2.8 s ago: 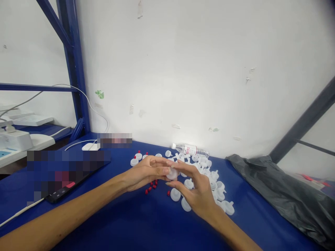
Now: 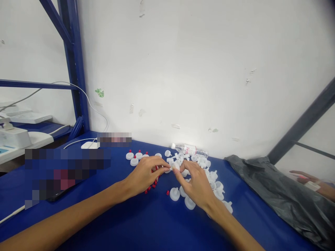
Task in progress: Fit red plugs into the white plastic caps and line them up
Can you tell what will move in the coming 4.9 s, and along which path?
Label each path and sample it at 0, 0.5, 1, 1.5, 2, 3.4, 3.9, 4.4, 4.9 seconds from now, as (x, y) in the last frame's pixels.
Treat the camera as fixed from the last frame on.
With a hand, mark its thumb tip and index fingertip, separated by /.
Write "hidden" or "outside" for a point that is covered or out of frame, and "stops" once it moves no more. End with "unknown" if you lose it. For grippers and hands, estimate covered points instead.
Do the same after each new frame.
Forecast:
white plastic cap: (175, 167) (170, 171) (171, 173) (167, 168) (160, 159) hidden hidden hidden hidden
left hand: (169, 168)/(172, 169) (175, 176)/(177, 167) (176, 177)/(177, 170) (171, 175)/(171, 165) (164, 165)/(163, 158) (150, 161)/(152, 163) (151, 166)/(153, 166) (153, 162)/(155, 162) (166, 170)/(166, 169)
right hand: (176, 169)/(182, 175) (173, 172)/(171, 176) (174, 169)/(172, 179) (181, 166)/(183, 175) (175, 173)/(167, 166) (176, 174)/(167, 175) (173, 179)/(165, 169) (174, 176)/(167, 172) (175, 171)/(177, 171)

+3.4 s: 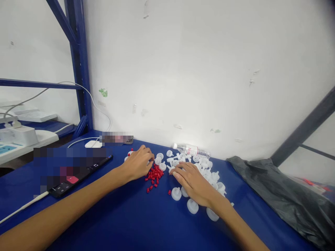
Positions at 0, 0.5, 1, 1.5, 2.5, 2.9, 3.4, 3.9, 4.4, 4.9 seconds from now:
white plastic cap: hidden hidden (173, 174) (177, 170) (179, 168) (177, 170) (172, 174) (173, 169) (150, 155) (148, 164)
left hand: (152, 161)/(154, 162) (153, 165)/(155, 166) (155, 161)/(158, 161) (168, 170)/(168, 169) (176, 180)/(174, 178) (178, 181)/(177, 159) (178, 188)/(181, 170) (176, 181)/(178, 161) (154, 151)/(152, 154) (142, 164)/(143, 164)
right hand: (178, 174)/(169, 175) (175, 178)/(167, 168) (176, 176)/(169, 171) (177, 170)/(179, 171) (178, 168)/(184, 178) (180, 169)/(176, 171) (169, 190)/(167, 174) (170, 182)/(168, 166) (175, 182)/(176, 182) (172, 186)/(174, 188)

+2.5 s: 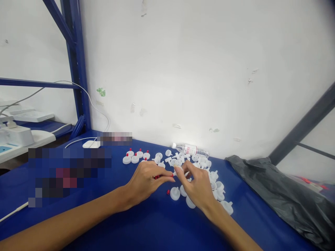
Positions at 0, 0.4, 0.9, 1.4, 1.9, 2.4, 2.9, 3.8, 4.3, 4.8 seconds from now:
white plastic cap: (177, 168) (176, 170) (170, 174) (171, 169) (148, 155) (146, 163) hidden hidden hidden hidden
white plastic cap: (175, 193) (175, 193) (175, 193) (175, 193) (175, 193) (174, 190) (172, 185) (171, 176) (172, 173) (173, 171)
left hand: (174, 180)/(173, 178) (176, 181)/(176, 159) (176, 188)/(180, 169) (174, 181)/(176, 161) (153, 151)/(150, 154) (141, 164)/(142, 164) (142, 173)/(141, 174) (165, 174)/(161, 175) (164, 174)/(160, 173) (165, 171)/(161, 173)
right hand: (177, 168)/(183, 178) (178, 168)/(175, 171) (167, 190)/(166, 174) (168, 182)/(166, 166) (173, 182)/(174, 181) (171, 186)/(173, 187) (171, 190)/(171, 182) (171, 181)/(167, 171) (172, 178)/(169, 167) (171, 178)/(168, 165)

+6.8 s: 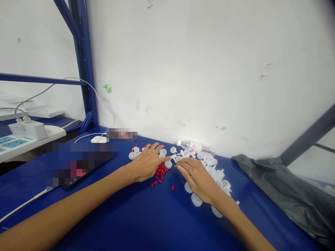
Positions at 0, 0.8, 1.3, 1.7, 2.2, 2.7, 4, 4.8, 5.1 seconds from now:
white plastic cap: hidden (180, 167) (181, 168) (180, 166) (180, 168) (180, 166) (153, 150) hidden hidden
white plastic cap: hidden hidden hidden hidden hidden hidden (188, 168) (188, 160) (182, 166)
small red plug: (173, 188) (174, 188) (172, 160) (174, 163) hidden hidden hidden hidden hidden
left hand: (156, 162)/(171, 157) (174, 191)/(176, 186) (171, 164)/(175, 161) (176, 164)/(177, 164) (172, 165)/(170, 172) (174, 163)/(173, 172) (154, 158)/(150, 160) (151, 163)/(151, 165) (163, 155)/(165, 155)
right hand: (181, 169)/(173, 168) (183, 169)/(177, 168) (182, 173)/(178, 165) (182, 174)/(180, 164) (182, 174)/(181, 168) (183, 174)/(182, 169) (188, 167)/(184, 165) (188, 163)/(185, 156) (181, 169)/(177, 160)

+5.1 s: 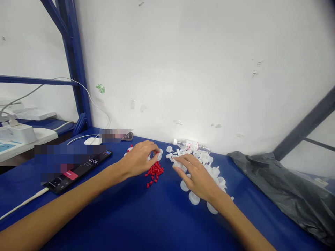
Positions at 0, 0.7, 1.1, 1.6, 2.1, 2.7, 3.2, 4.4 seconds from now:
white plastic cap: (177, 165) (176, 166) (173, 169) (174, 166) (175, 170) (172, 175) stops
white plastic cap: hidden hidden hidden hidden hidden (183, 168) (181, 164) (172, 170)
small red plug: hidden hidden hidden hidden hidden hidden (166, 163) (173, 174)
left hand: (158, 155)/(160, 155) (170, 165)/(172, 166) (164, 167)/(162, 177) (165, 165)/(167, 170) (163, 170)/(161, 172) (163, 166)/(164, 166) (165, 164)/(167, 165) (176, 180)/(182, 162)
right hand: (177, 168)/(173, 159) (175, 172)/(173, 159) (173, 173)/(173, 164) (173, 171)/(171, 162) (172, 175)/(178, 170) (186, 165)/(187, 165) (180, 166)/(178, 164) (177, 173)/(171, 173)

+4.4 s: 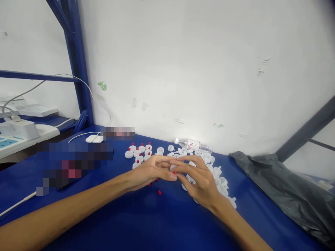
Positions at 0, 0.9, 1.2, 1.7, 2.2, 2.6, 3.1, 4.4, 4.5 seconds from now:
white plastic cap: hidden hidden hidden hidden (184, 155) (183, 156) (181, 159) (181, 162) (182, 163)
small red plug: (174, 173) (182, 164) (182, 164) (182, 164) (182, 165) hidden hidden hidden hidden
left hand: (178, 179)/(184, 161) (155, 158)/(161, 159) (150, 159)/(161, 157) (162, 159)/(173, 157) (167, 171)/(172, 169) (167, 174)/(168, 175) (167, 177)/(169, 175) (174, 168)/(176, 171) (172, 168)/(175, 170)
right hand: (179, 172)/(173, 172) (181, 165)/(181, 164) (182, 162)/(177, 161) (176, 170)/(174, 155) (185, 160)/(185, 157) (183, 161)/(185, 160) (181, 163)/(183, 164) (180, 162)/(184, 168) (180, 162)/(186, 169)

